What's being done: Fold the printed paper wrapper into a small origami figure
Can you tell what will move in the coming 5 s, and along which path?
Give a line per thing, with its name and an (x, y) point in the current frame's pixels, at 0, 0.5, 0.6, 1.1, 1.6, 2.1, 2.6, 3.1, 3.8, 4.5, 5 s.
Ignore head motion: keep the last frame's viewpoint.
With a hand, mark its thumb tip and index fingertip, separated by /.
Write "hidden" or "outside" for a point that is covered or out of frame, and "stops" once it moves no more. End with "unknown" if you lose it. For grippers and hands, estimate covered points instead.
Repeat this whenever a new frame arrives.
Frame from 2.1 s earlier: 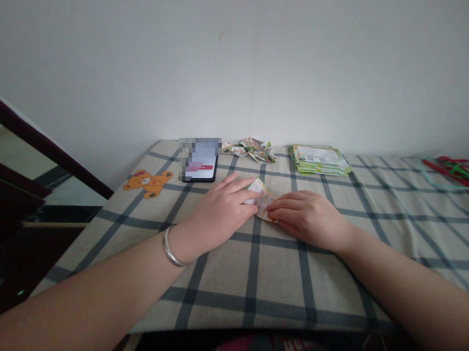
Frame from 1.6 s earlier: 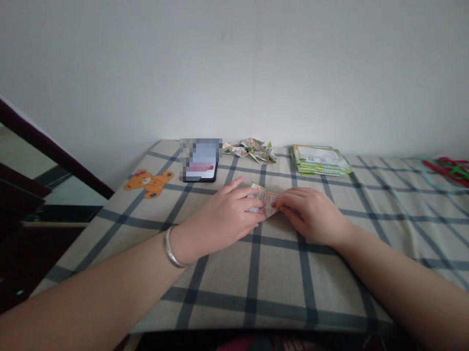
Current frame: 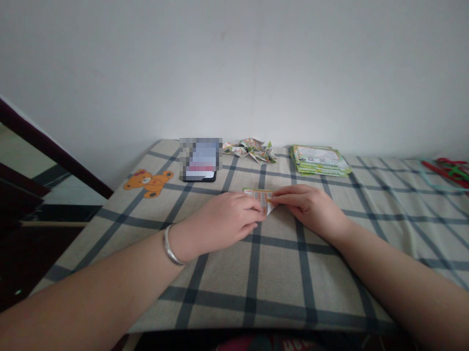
left hand: (256, 225)/(266, 222) (256, 226)/(264, 221) (256, 225)/(265, 220) (253, 223)/(263, 220) (256, 223)/(266, 209) (256, 225)/(266, 214) (259, 230)/(268, 212) (260, 230)/(264, 215) (259, 230)/(265, 216) (254, 222)/(263, 218) (259, 222)/(262, 219)
right hand: (283, 203)/(269, 202) (283, 204)/(279, 207) (281, 204)/(280, 208) (279, 204)/(271, 203) (277, 204)/(266, 203) (277, 204)/(265, 204) (277, 206)/(267, 203) (278, 213)/(267, 213) (282, 209)/(278, 210) (286, 205)/(285, 208) (287, 203)/(286, 208)

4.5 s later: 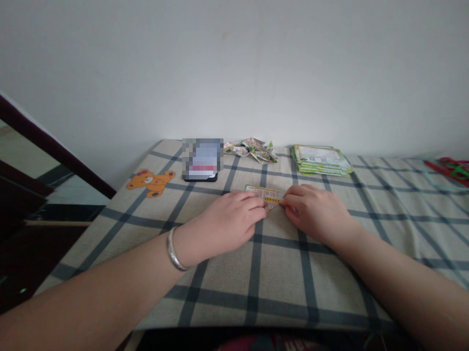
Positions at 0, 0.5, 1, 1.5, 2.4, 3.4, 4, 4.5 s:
left hand: (256, 222)/(265, 218) (261, 222)/(264, 219) (259, 223)/(264, 219) (261, 221)/(267, 213) (258, 211)/(262, 193) (259, 213)/(266, 215) (259, 222)/(269, 217) (261, 220)/(272, 217)
right hand: (288, 205)/(287, 208) (289, 203)/(288, 208) (286, 199)/(281, 194) (282, 206)/(278, 202) (284, 200)/(282, 199) (281, 202)/(278, 189) (290, 203)/(280, 205) (288, 213)/(280, 214)

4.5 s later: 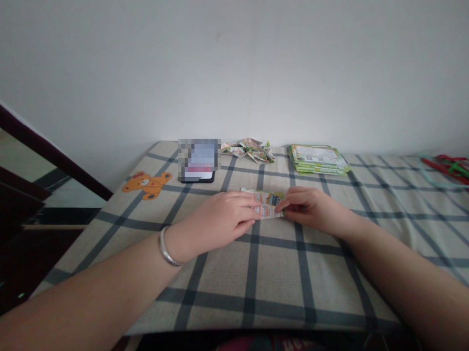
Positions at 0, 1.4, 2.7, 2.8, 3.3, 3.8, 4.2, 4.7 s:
left hand: (256, 221)/(267, 218) (252, 227)/(263, 222) (253, 225)/(259, 223) (254, 225)/(260, 223) (256, 230)/(268, 217) stops
right hand: (284, 213)/(276, 214) (280, 206)/(280, 207) (271, 200)/(269, 203) (271, 200)/(269, 203) (271, 199)/(270, 202) (271, 212)/(267, 209) stops

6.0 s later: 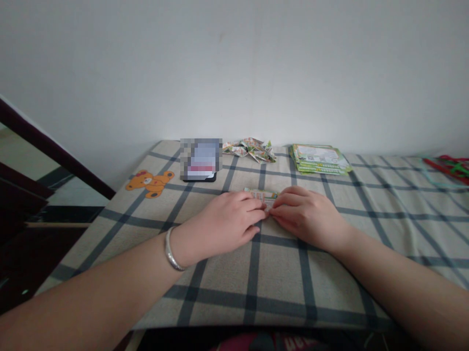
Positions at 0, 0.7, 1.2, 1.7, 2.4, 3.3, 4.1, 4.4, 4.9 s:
printed paper wrapper: (265, 200) (266, 201) (266, 201) (267, 201) (266, 200) (265, 205) stops
left hand: (260, 228)/(266, 218) (259, 229)/(265, 219) (260, 231)/(265, 221) (260, 230)/(265, 223) (261, 233)/(270, 215) (254, 215)/(259, 211) (257, 216)/(260, 215) (262, 220)/(263, 217) (262, 225)/(262, 217)
right hand: (276, 215)/(273, 217) (277, 215)/(278, 220) (284, 209)/(284, 215) (288, 204)/(291, 210) (279, 202)/(274, 192) (286, 205)/(274, 204) (273, 218)/(269, 216) (271, 219)/(271, 218) (275, 217)/(271, 217)

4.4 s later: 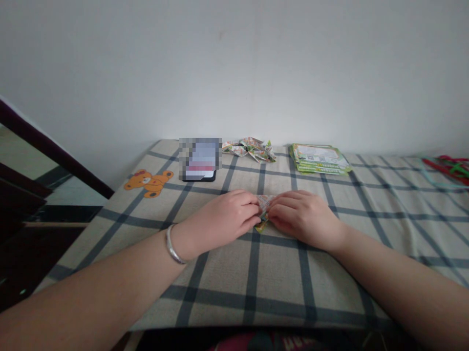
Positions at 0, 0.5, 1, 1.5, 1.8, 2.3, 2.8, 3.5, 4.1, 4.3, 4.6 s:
left hand: (261, 219)/(262, 216) (261, 225)/(261, 217) (259, 221)/(258, 216) (256, 214)/(257, 211) (259, 213)/(253, 211) (257, 210)/(251, 209) (256, 209)/(252, 207) (252, 215)/(257, 216) (248, 217)/(256, 216) (245, 215)/(251, 217) (243, 214)/(245, 219)
right hand: (270, 219)/(271, 218) (275, 217)/(270, 217) (271, 215)/(269, 216) (273, 210)/(274, 214) (271, 211)/(273, 215) (269, 206)/(273, 210) (268, 206)/(274, 211) (274, 209)/(264, 212) (279, 213)/(269, 216) (284, 213)/(274, 216) (288, 212)/(278, 216)

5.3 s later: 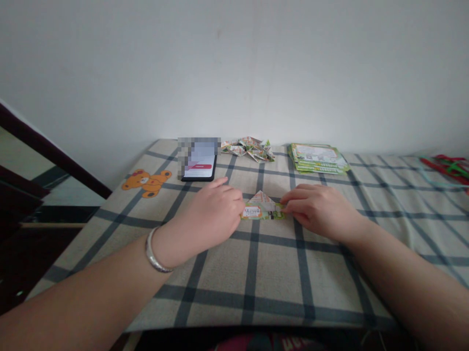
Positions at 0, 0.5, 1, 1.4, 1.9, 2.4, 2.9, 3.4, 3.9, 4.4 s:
left hand: (240, 211)/(237, 217) (246, 210)/(244, 209) (249, 212)/(258, 193) (251, 212)/(261, 197) (251, 209)/(259, 188) (253, 212)/(269, 192) (253, 202)/(268, 195) (259, 207)/(260, 208) (252, 208)/(256, 208) (255, 216)/(255, 212)
right hand: (293, 209)/(289, 218) (279, 210)/(275, 203) (277, 211)/(274, 209) (274, 209)/(273, 206) (269, 212)/(272, 207) (269, 213)/(271, 207) (277, 204)/(277, 207) (274, 207)/(274, 209) (275, 212)/(268, 208) (270, 217)/(267, 213)

